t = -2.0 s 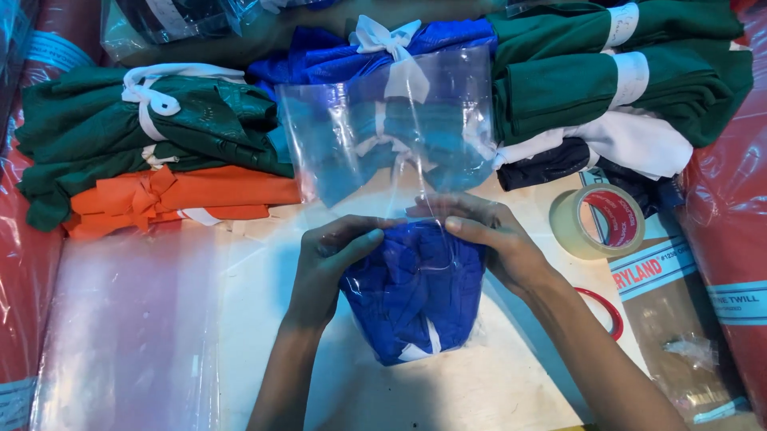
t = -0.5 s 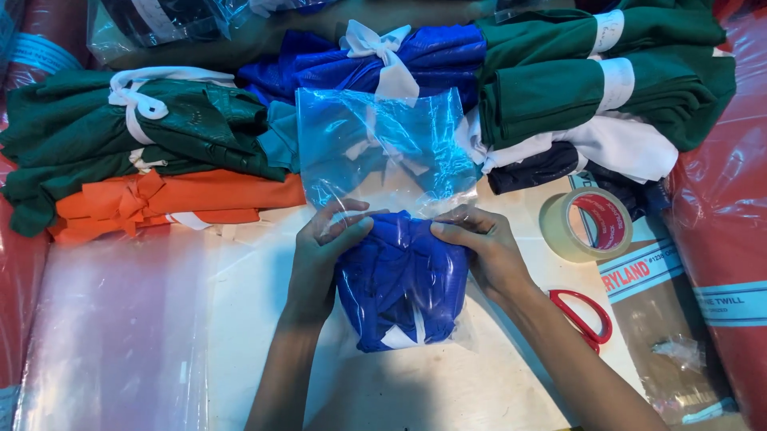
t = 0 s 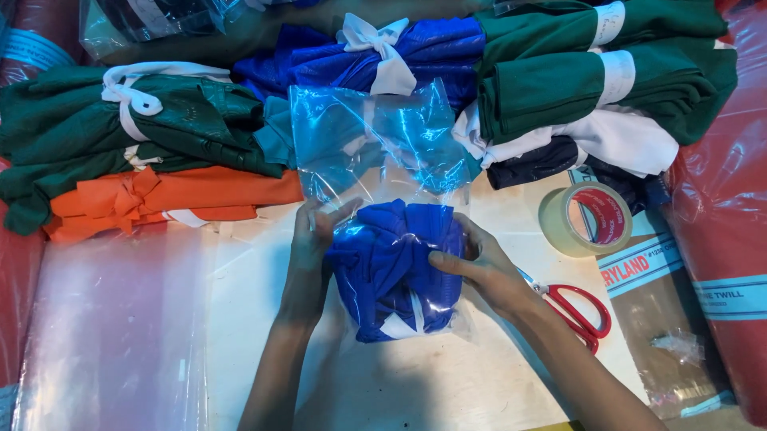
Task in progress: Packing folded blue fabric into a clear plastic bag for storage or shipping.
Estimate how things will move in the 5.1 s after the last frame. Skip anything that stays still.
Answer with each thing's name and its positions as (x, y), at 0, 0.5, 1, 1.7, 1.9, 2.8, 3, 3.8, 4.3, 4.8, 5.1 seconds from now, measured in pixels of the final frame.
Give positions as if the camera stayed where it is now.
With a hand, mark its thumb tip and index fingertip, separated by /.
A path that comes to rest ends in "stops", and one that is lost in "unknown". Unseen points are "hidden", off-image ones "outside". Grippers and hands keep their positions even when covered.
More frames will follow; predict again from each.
clear plastic bag: (386, 210) (389, 205) (411, 203) (396, 219) (396, 221) (389, 231) (389, 228) (401, 227) (399, 233) (402, 230) (406, 229)
folded blue fabric bundle with white tie: (395, 271) (402, 264) (409, 256) (403, 269) (403, 270) (389, 281) (391, 281) (413, 308) (415, 313) (413, 307) (411, 304)
left hand: (323, 210)/(329, 193) (386, 323)/(341, 280) (333, 303)/(349, 313) (340, 318)/(345, 339) (315, 299)/(333, 303) (318, 233)/(331, 243) (354, 228)/(353, 234) (376, 252)/(381, 233) (392, 246)/(382, 224) (377, 252)/(386, 242) (370, 238)/(381, 230)
right hand: (436, 256)/(433, 219) (445, 240)/(438, 207) (480, 262)/(481, 259) (477, 316)/(479, 333) (487, 289)/(467, 294) (473, 234)/(459, 233) (453, 224)/(446, 218) (421, 241)/(419, 232) (419, 252)/(417, 202) (444, 236)/(430, 214) (440, 239)/(438, 224)

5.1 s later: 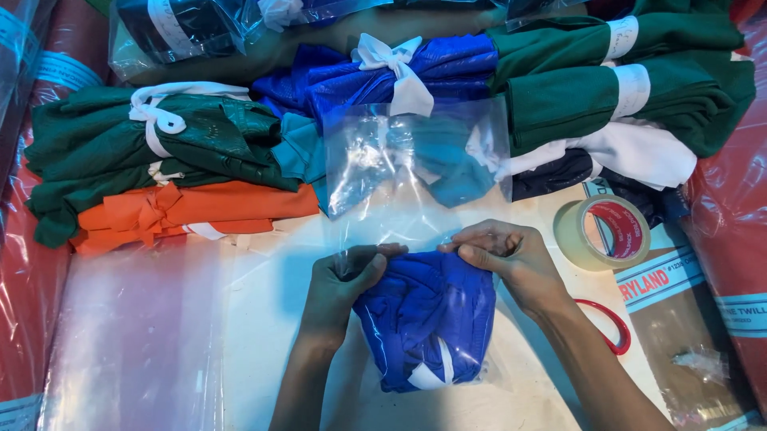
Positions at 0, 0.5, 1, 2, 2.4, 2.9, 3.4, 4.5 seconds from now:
clear plastic bag: (419, 242) (417, 243) (413, 245) (411, 234) (403, 249) (419, 268) (391, 306) (385, 313)
folded blue fabric bundle with white tie: (425, 317) (420, 320) (419, 324) (421, 312) (423, 320) (389, 320) (325, 333) (323, 313)
left hand: (385, 251)/(395, 243) (361, 246)/(371, 219) (378, 259)/(382, 230) (343, 228)/(358, 202) (386, 287)/(370, 226) (376, 316)/(347, 222) (325, 327)/(344, 225) (513, 298)/(511, 290)
right hand: (454, 252)/(452, 236) (457, 237)/(452, 229) (434, 260)/(447, 227) (464, 231)/(458, 217) (472, 244)/(453, 212) (472, 312)/(460, 282) (469, 285)/(477, 258) (467, 306)/(430, 277)

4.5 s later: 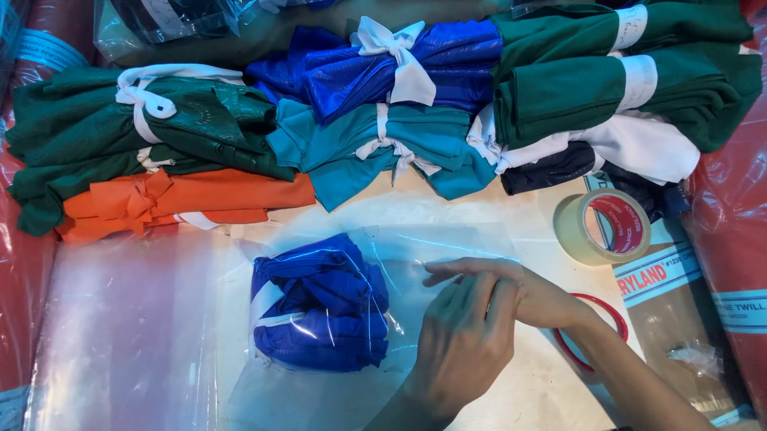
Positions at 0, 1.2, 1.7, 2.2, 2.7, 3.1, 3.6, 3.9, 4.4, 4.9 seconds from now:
clear plastic bag: (383, 305) (391, 299) (403, 295) (418, 285) (426, 285) (426, 272) (427, 273) (426, 270) (433, 270) (432, 268)
folded blue fabric bundle with white tie: (320, 305) (333, 298) (344, 296) (358, 282) (381, 282) (385, 268) (377, 267) stops
left hand: (516, 292)/(513, 284) (315, 284)/(304, 252) (321, 258)/(322, 233) (348, 210)/(357, 216) (395, 251)/(381, 224) (392, 235)/(384, 203) (410, 320)/(385, 226) (390, 337)/(367, 223) (397, 334)/(372, 236) (412, 338)/(388, 237)
right hand: (468, 300)/(430, 269) (381, 282)/(381, 254) (386, 282)/(385, 240) (414, 291)/(412, 255) (420, 273)/(414, 229) (425, 247)/(427, 214) (450, 280)/(437, 285) (441, 289)/(418, 280) (440, 287)/(410, 282) (423, 282)/(407, 258)

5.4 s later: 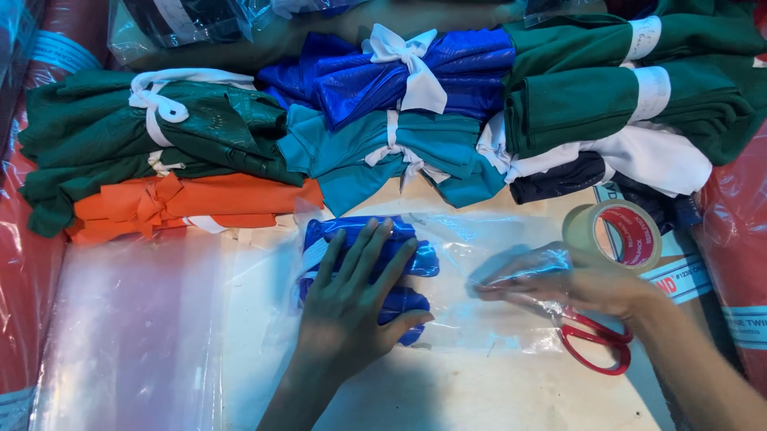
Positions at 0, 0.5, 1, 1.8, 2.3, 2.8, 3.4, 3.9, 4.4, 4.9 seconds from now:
clear plastic bag: (431, 281) (414, 277) (391, 283) stops
folded blue fabric bundle with white tie: (369, 278) (348, 279) (305, 277) stops
shiny blue fabric bundle with white bow: (412, 72) (412, 72) (404, 115) (415, 292) (433, 294) (447, 303) (422, 281) (398, 232) (392, 229) (402, 221)
left hand: (429, 324)/(412, 242) (406, 304)/(380, 228) (404, 199)/(383, 134) (425, 314)/(397, 227) (464, 287)/(444, 233) (415, 258)/(399, 203) (438, 212)/(426, 207) (335, 162)/(340, 159) (337, 158)/(326, 154) (345, 180)/(356, 146)
right hand: (523, 284)/(491, 281) (447, 91)/(425, 17) (441, 135)/(434, 87) (457, 252)/(433, 222) (457, 273)/(443, 240) (476, 278)/(477, 271) (430, 261)/(441, 217) (418, 282)/(418, 235) (435, 306)/(433, 270) (453, 287)/(458, 249)

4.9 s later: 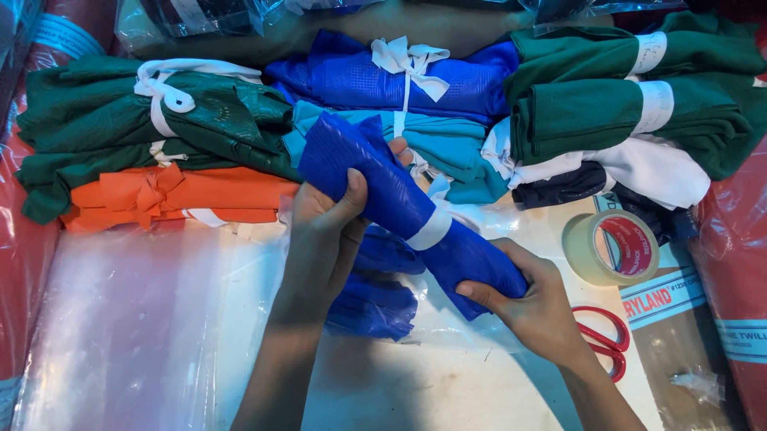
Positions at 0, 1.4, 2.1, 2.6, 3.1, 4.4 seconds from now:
clear plastic bag: (417, 280) (417, 280) (417, 280) (417, 280) (417, 280) (363, 275)
shiny blue fabric bundle with white bow: (413, 218) (451, 238) (480, 249) (468, 247) (494, 283) (594, 208)
left hand: (364, 173)/(372, 140) (425, 260)/(358, 231) (472, 254)/(443, 206) (459, 235)/(451, 196) (492, 270)/(453, 172) (453, 245)/(474, 234)
right hand: (461, 287)/(466, 249) (490, 250)/(498, 275) (490, 252)/(495, 222) (526, 254)/(496, 218) (515, 271)/(498, 209) (621, 212)/(635, 210)

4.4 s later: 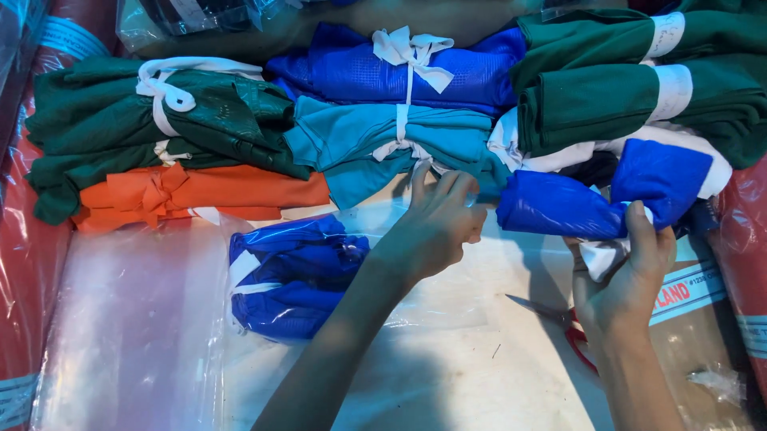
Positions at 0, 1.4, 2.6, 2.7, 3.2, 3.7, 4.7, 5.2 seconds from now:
clear plastic bag: (366, 271) (368, 286) (363, 281) (363, 282) (364, 277) (393, 272) (410, 273) (411, 275)
folded blue fabric bundle with white tie: (296, 278) (296, 278) (285, 285) (284, 284) (281, 281) (332, 270) (340, 269) (338, 269)
shiny blue fabric bundle with white bow: (605, 201) (454, 299) (397, 291) (396, 289) (383, 286) (400, 275) (422, 275) (412, 276)
left hand: (458, 239)/(479, 229) (486, 228)/(489, 235) (366, 252)/(360, 221) (379, 276)/(371, 230) (362, 246)/(362, 204) (302, 216)/(269, 198) (314, 241)/(282, 199) (317, 241)/(282, 195)
right hand: (633, 205)/(649, 202) (493, 307)/(471, 258) (438, 344)/(437, 250) (436, 352)/(431, 252) (394, 331)/(389, 230) (410, 323)/(415, 234) (467, 311)/(458, 223) (454, 294)/(438, 238)

